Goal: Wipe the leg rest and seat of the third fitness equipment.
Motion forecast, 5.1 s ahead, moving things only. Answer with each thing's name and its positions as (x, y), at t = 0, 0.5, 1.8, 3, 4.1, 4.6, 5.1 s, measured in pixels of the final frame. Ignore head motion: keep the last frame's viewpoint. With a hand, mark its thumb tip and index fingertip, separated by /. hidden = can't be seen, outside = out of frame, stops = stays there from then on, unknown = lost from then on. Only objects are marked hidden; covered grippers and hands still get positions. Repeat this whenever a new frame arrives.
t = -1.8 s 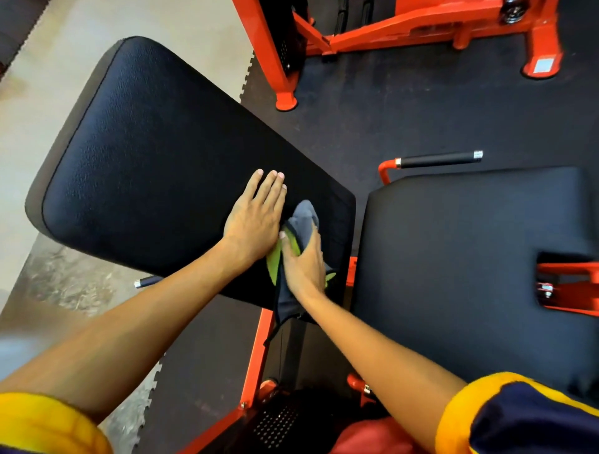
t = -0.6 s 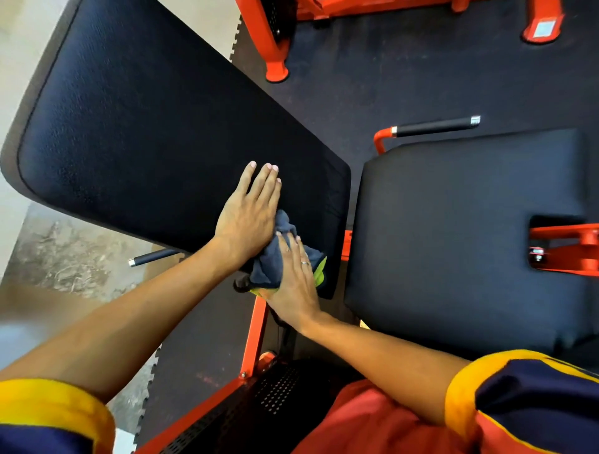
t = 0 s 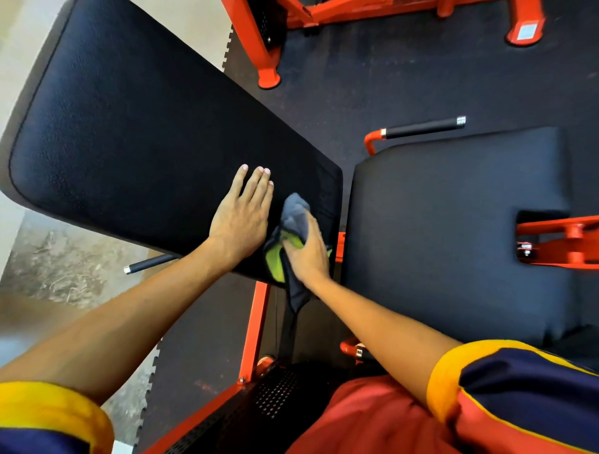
grey and green cleaning cloth: (292, 243) (305, 260) (318, 252) (325, 204) (328, 181) (334, 184) (335, 171)
left hand: (269, 209)/(272, 175) (282, 207)/(283, 176) (292, 207)/(294, 176) (298, 175)/(297, 150) (305, 162)/(304, 133) (308, 162)/(307, 131) (315, 164)/(310, 133)
right hand: (283, 238)/(305, 212) (293, 243)/(315, 224) (311, 222)/(329, 212) (321, 174)/(337, 169) (324, 151)/(337, 146) (333, 158)/(341, 153) (322, 144)/(327, 154)

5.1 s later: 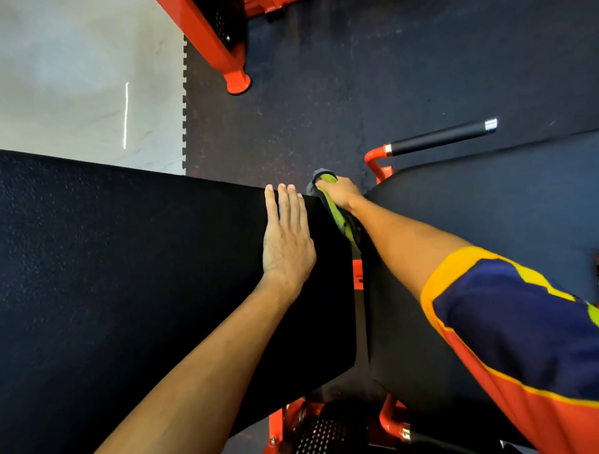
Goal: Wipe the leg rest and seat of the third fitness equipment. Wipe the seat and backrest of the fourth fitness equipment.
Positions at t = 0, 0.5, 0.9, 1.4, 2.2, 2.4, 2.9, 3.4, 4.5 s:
grey and green cleaning cloth: (337, 208) (340, 238) (338, 269) (343, 336) (345, 357) (355, 346) (451, 345) outside hidden
left hand: (314, 228)/(300, 189) (313, 228)/(303, 191) (311, 239)/(307, 204) (314, 290)/(312, 252) (323, 355)/(312, 313) (339, 347)/(322, 311) (430, 306)/(421, 307) (581, 277)/(590, 272) unknown
right hand: (316, 180)/(323, 185) (332, 218)/(352, 217) (334, 238)/(354, 235) (336, 327)/(360, 311) (339, 344)/(352, 317) (344, 330)/(352, 301) (444, 306)/(453, 292) outside unknown

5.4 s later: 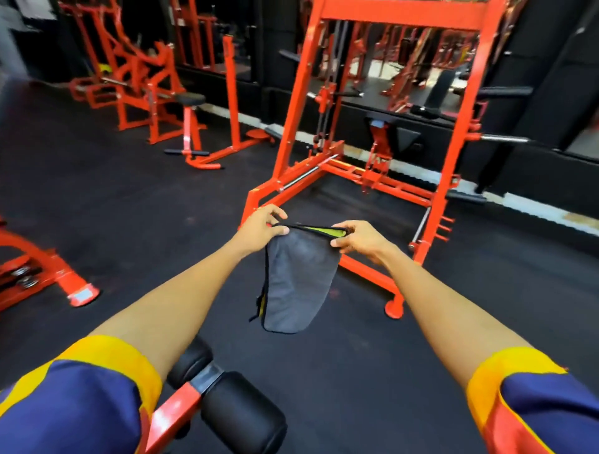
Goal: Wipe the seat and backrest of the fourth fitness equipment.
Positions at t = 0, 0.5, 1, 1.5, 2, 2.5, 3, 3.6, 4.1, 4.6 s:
grey and green cleaning cloth: (298, 273) (419, 244) (556, 272) outside outside outside hidden hidden hidden hidden
left hand: (287, 232)/(284, 221) (421, 195)/(424, 192) (541, 249)/(546, 250) outside outside outside unknown
right hand: (333, 247)/(331, 234) (458, 237)/(462, 228) outside outside outside unknown

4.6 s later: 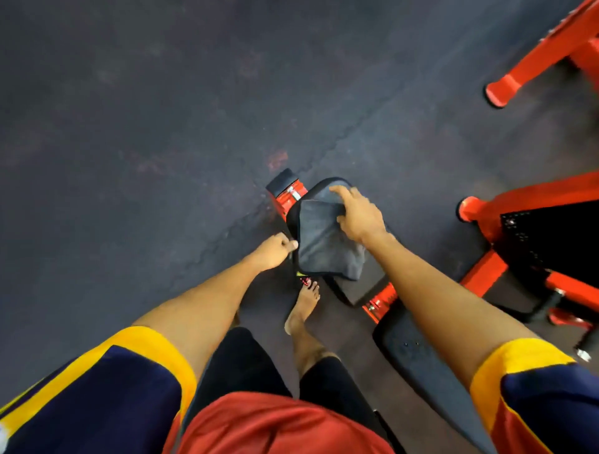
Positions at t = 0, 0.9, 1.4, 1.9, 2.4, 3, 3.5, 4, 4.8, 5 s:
grey and green cleaning cloth: (328, 239) (332, 211) (332, 199) (335, 198) (348, 204) (352, 209) (360, 222) (371, 234) (374, 233) (370, 240)
left hand: (294, 245)/(287, 253) (284, 213)/(294, 209) (285, 215)/(289, 207) (291, 208)/(293, 200) (306, 195)/(308, 186) (321, 186)/(319, 177) (321, 189)/(318, 180) (322, 193)/(330, 176) (343, 197)/(354, 188) (351, 202)/(355, 187)
right hand: (343, 217)/(334, 189) (300, 218)/(300, 198) (295, 197)/(303, 188) (301, 199)/(306, 185) (320, 207)/(327, 180) (335, 185)/(343, 176) (336, 211)/(350, 193) (350, 223)/(370, 210) (367, 198)/(375, 206) (351, 224)/(372, 214)

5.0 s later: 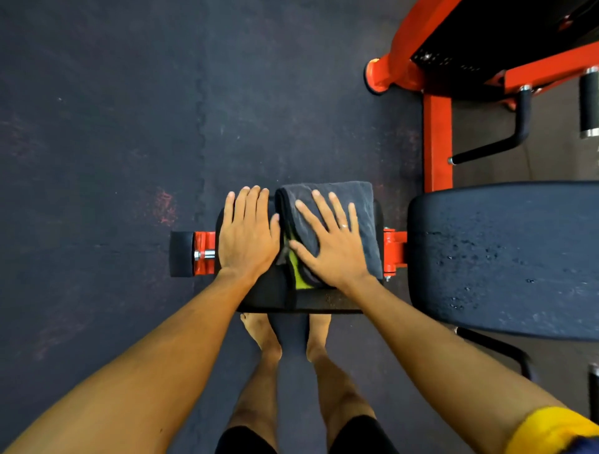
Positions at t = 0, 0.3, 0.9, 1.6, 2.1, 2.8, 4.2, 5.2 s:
grey and green cleaning cloth: (329, 234) (325, 219) (321, 216) (352, 234) (358, 246) (365, 214) (357, 275) (340, 288)
left hand: (270, 213)/(258, 190) (268, 210)/(258, 189) (264, 211)/(257, 190) (267, 213)/(259, 190) (295, 216)/(300, 191) (322, 213)/(317, 192) (321, 215)/(318, 191) (313, 247)/(335, 227)
right hand: (294, 238)/(304, 201) (283, 191)/(299, 187) (278, 192)/(292, 187) (320, 211)/(354, 193) (330, 228)/(357, 206) (351, 179)/(353, 193) (343, 256)/(373, 243) (336, 276)/(359, 294)

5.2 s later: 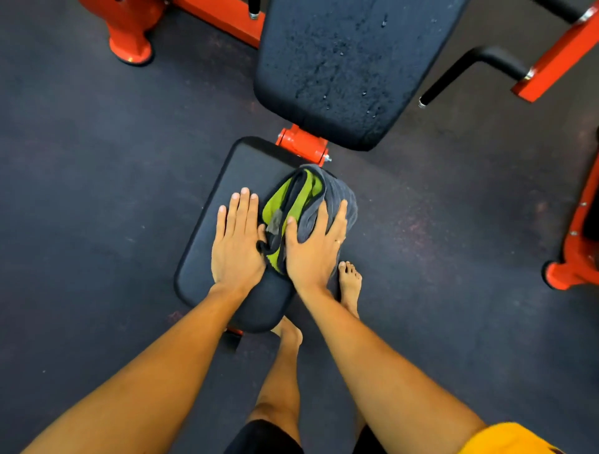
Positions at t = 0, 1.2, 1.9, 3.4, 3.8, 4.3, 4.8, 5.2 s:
grey and green cleaning cloth: (307, 217) (303, 235) (340, 217) (324, 83) (319, 99) (345, 104) (308, 66) (286, 60)
left hand: (255, 226)/(246, 196) (248, 243)/(242, 214) (257, 239)/(243, 216) (283, 155)/(254, 138) (282, 158)/(254, 140) (277, 149)/(245, 141) stops
right hand: (292, 217)/(323, 201) (302, 233)/(325, 216) (340, 192)/(340, 172) (316, 125)/(280, 98) (316, 144)/(288, 131) (364, 146)/(328, 141) (326, 111)/(288, 108) (280, 95)/(250, 79)

